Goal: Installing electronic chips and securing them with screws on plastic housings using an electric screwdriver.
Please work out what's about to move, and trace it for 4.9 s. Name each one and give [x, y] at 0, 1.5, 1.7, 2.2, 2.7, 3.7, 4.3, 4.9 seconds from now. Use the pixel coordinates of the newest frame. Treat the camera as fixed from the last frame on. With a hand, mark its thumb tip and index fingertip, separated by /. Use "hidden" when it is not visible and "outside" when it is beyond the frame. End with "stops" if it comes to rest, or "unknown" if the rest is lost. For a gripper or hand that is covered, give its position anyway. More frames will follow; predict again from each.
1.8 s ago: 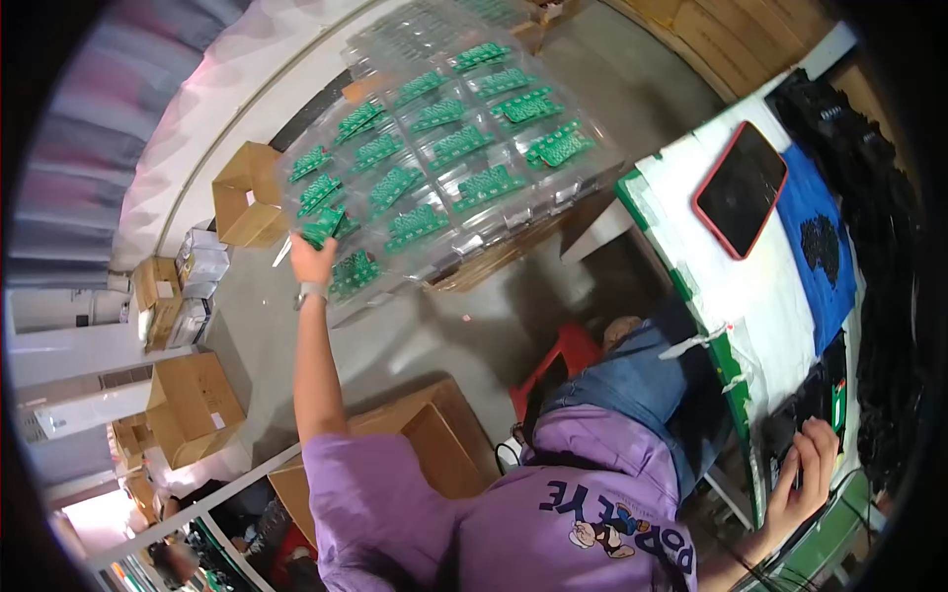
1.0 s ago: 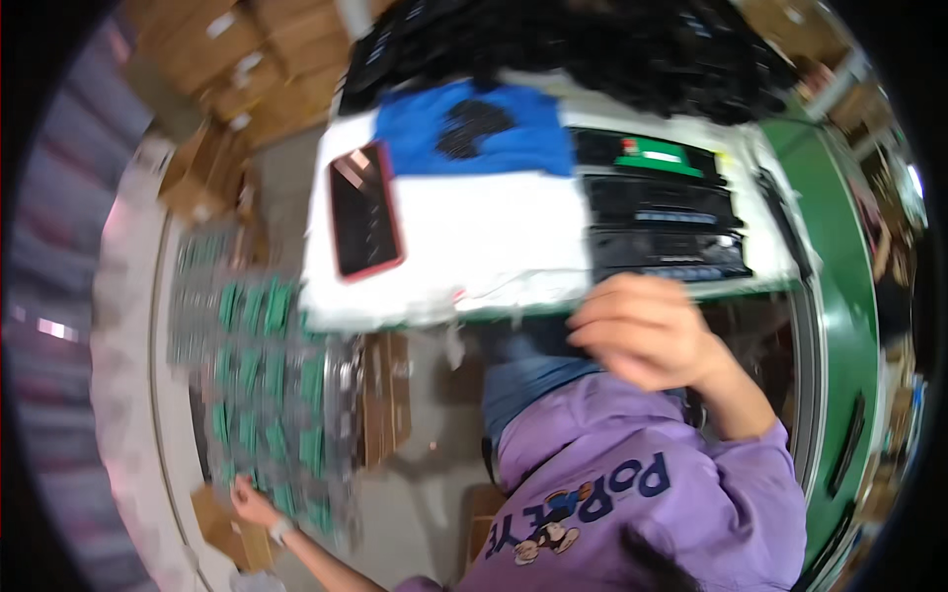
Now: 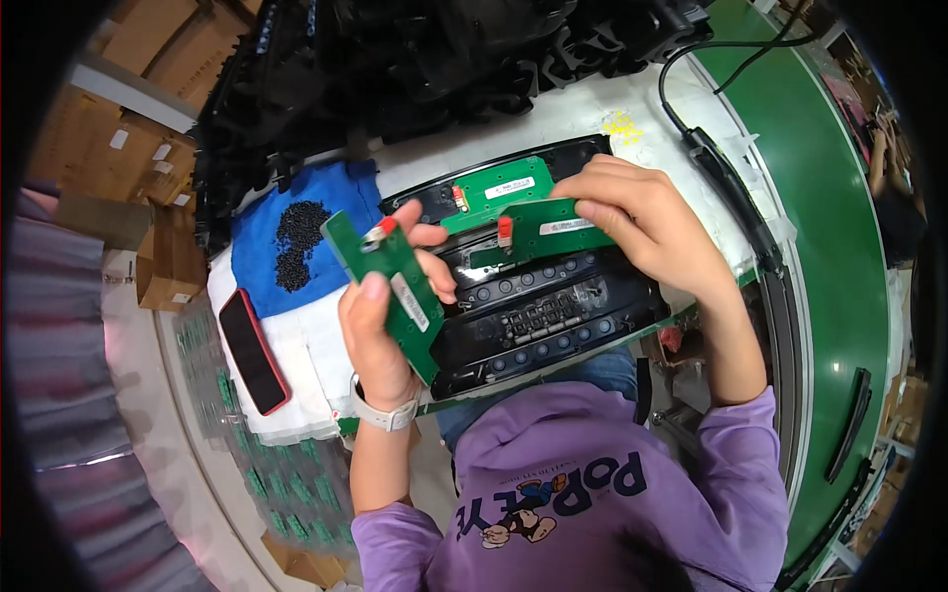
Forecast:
green circuit board: [545, 234] [526, 259] stops
green circuit board: [391, 292] [473, 283] [536, 334] [540, 341] [538, 330] [550, 330] stops
black electric screwdriver: [736, 200] [736, 200] [736, 200] [736, 200] [736, 200] [724, 169] [766, 84] [530, 5]
handful of small black screws: hidden hidden hidden hidden hidden [297, 225] [462, 217] [434, 235]
left hand: [374, 268]/[408, 210] [436, 364]/[408, 227] [525, 397]/[461, 320] [514, 374]/[482, 316] [515, 381]/[480, 324] [280, 224]/[294, 215] [458, 200]/[482, 202] [455, 224]/[473, 215]
right hand: [590, 202]/[575, 195] [540, 273]/[522, 249] [567, 313]/[554, 299] [577, 320]/[559, 303] [581, 315]/[574, 281] [726, 195]/[738, 168] unknown

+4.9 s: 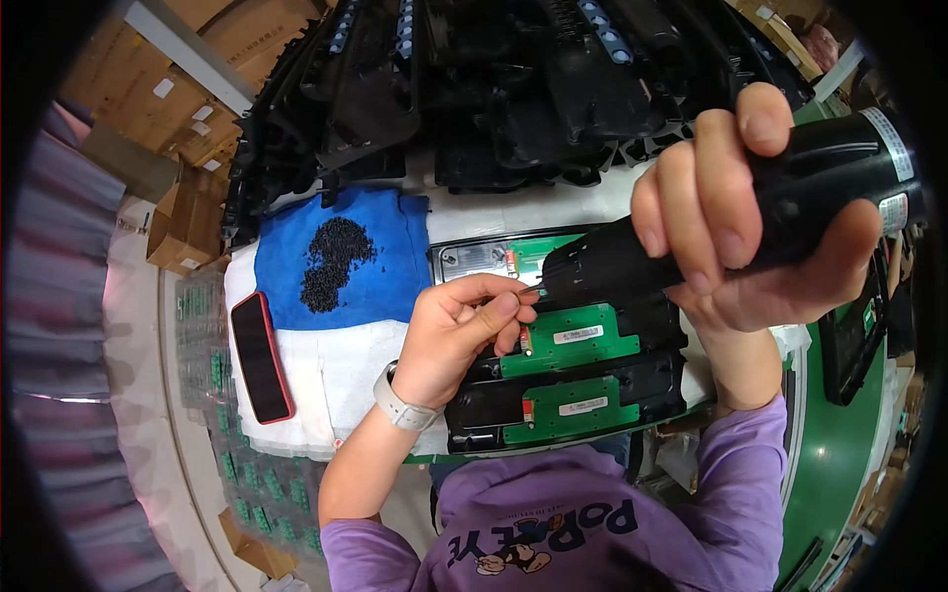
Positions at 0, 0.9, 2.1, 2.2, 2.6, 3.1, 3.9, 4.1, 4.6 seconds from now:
black electric screwdriver: [741, 210] [654, 196] [545, 154] [544, 163] [697, 199] [685, 191] [634, 199] [622, 200] [624, 213]
handful of small black screws: [486, 302] [439, 284] [429, 266] [430, 267] [442, 278] [465, 297] [422, 282] [423, 276] [428, 268]
left hand: [511, 297]/[529, 289] [478, 263]/[489, 259] [461, 254]/[472, 243] [462, 257]/[472, 244] [479, 266]/[490, 255] [507, 303]/[511, 285] [426, 247]/[447, 234] [422, 243]/[448, 239] [451, 260]/[449, 248]
right hand: [902, 260]/[761, 99] [599, 214]/[591, 144] [467, 185]/[489, 178] [459, 217]/[481, 194] [784, 190]/[682, 129] [787, 115]/[705, 85] [577, 231]/[562, 175] [536, 240]/[555, 204] [539, 264]/[538, 211]

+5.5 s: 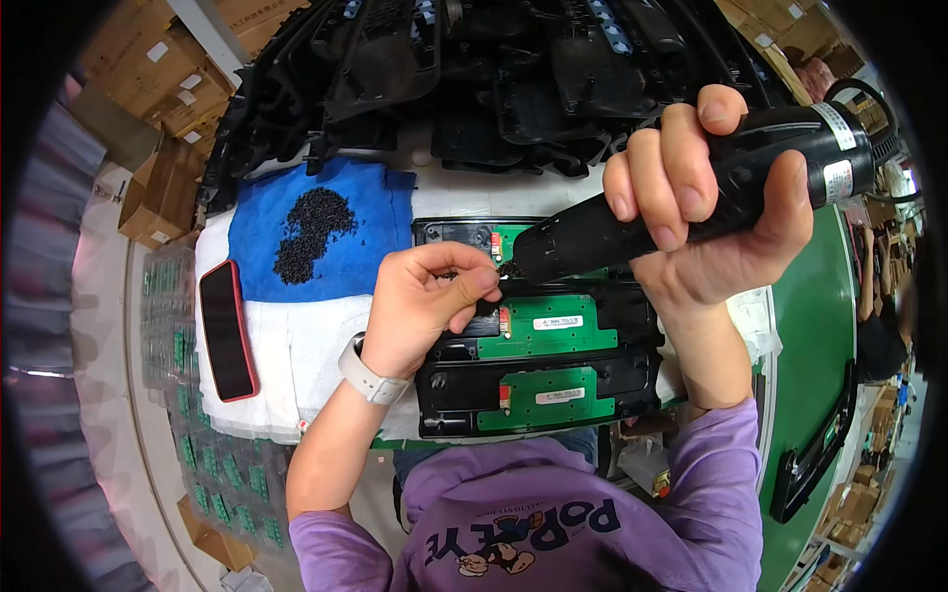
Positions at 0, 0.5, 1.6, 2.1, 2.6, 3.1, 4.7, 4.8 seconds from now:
black electric screwdriver: [689, 192] [657, 203] [703, 191] [711, 197] [704, 186] [694, 145] [687, 170] [684, 175]
handful of small black screws: [447, 277] [393, 247] [429, 254] [455, 273] [460, 287] [389, 256] [445, 276] [444, 279]
left hand: [492, 276]/[492, 267] [406, 215]/[428, 202] [452, 240]/[457, 230] [482, 262]/[491, 266] [503, 287]/[503, 291] [428, 226]/[438, 227] [489, 283]/[498, 267] [489, 289]/[495, 274]
right hand: [814, 175]/[718, 107] [570, 262]/[569, 199] [828, 190]/[731, 119] [838, 191]/[754, 115] [796, 129]/[719, 94] [655, 113]/[620, 99] [765, 108]/[702, 90] [759, 109]/[701, 91]

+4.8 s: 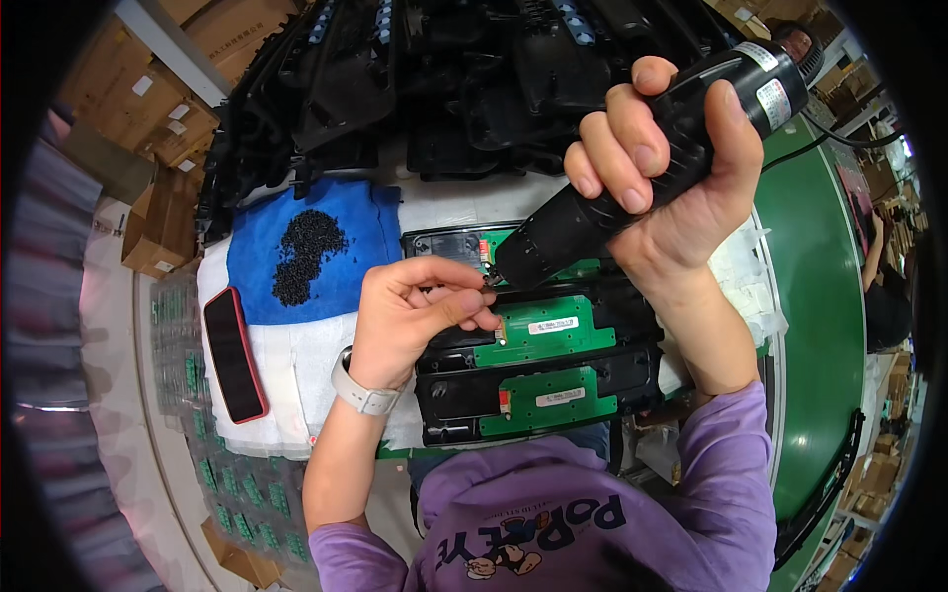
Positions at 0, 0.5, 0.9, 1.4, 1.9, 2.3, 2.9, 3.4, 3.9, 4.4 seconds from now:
black electric screwdriver: [652, 163] [678, 158] [668, 162] [686, 176] [713, 217] [703, 216] [703, 200] [701, 202] [717, 236] [709, 241]
handful of small black screws: [431, 290] [382, 266] [401, 260] [399, 256] [450, 299] [456, 308] [388, 257] [409, 266] [476, 309] [481, 322]
left hand: [476, 295]/[481, 280] [396, 236]/[419, 216] [393, 229]/[431, 232] [438, 252]/[430, 241] [494, 294]/[492, 299] [499, 301]/[502, 304] [406, 240]/[424, 231] [432, 250]/[449, 238] [522, 323]/[531, 301] [522, 342]/[515, 336]
right hand: [726, 83]/[658, 73] [635, 164]/[604, 138] [597, 180]/[595, 163] [592, 216]/[593, 177] [817, 201]/[737, 143] [790, 169]/[728, 130] [630, 243]/[625, 200] [638, 240]/[624, 186] [819, 220]/[754, 165] [782, 229]/[691, 185]

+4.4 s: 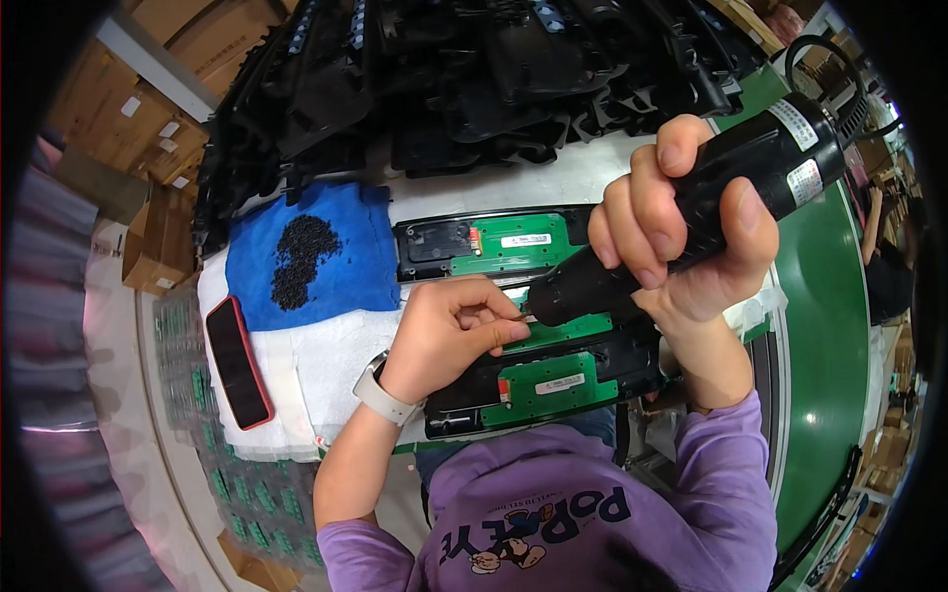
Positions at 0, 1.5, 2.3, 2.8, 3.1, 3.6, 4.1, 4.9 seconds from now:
black electric screwdriver: [689, 210] [665, 165] [623, 141] [632, 150] [634, 140] [633, 143] [603, 140] [454, 207]
handful of small black screws: [476, 312] [390, 258] [422, 280] [424, 290] [445, 297] [441, 294] [389, 269] [402, 271]
left hand: [517, 330]/[510, 324] [417, 236]/[422, 245] [464, 271]/[473, 251] [472, 287]/[469, 279] [485, 295]/[477, 288] [488, 299]/[476, 295] [430, 251]/[433, 250] [421, 240]/[419, 218]
right hand: [762, 193]/[666, 156] [603, 215]/[583, 165] [683, 85]/[611, 69] [702, 100]/[619, 76] [638, 85]/[558, 89] [622, 76]/[563, 87] [552, 131]/[510, 117] [384, 296]/[380, 255]

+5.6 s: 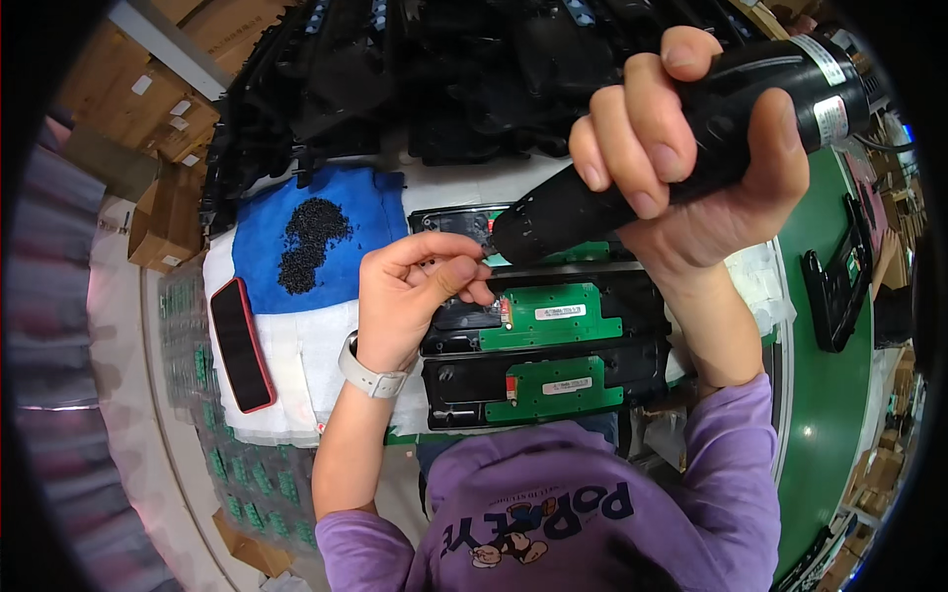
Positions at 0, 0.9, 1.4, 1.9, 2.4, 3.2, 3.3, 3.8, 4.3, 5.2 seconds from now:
black electric screwdriver: [681, 148] [678, 154] [704, 136] [671, 119] [713, 145] [720, 207] [722, 208] [766, 194] [750, 195] [732, 212]
handful of small black screws: [430, 265] [437, 277] [395, 247] [393, 235] [403, 242] [466, 285] [467, 289] [406, 241] stops
left hand: [468, 259]/[477, 246] [478, 278]/[486, 262] [408, 225]/[428, 205] [405, 221]/[422, 226] [435, 225]/[441, 232] [516, 289]/[514, 285] [519, 293]/[517, 289] [419, 231]/[433, 216] [410, 222]/[434, 241] [428, 233]/[435, 225]
right hand: [822, 119]/[674, 33] [739, 73]/[667, 67] [667, 117]/[645, 96] [612, 113]/[611, 112] [657, 139]/[634, 112] [802, 160]/[744, 130] [801, 158]/[743, 127] [744, 214]/[710, 171] [694, 210]/[683, 179] [653, 224]/[664, 196]

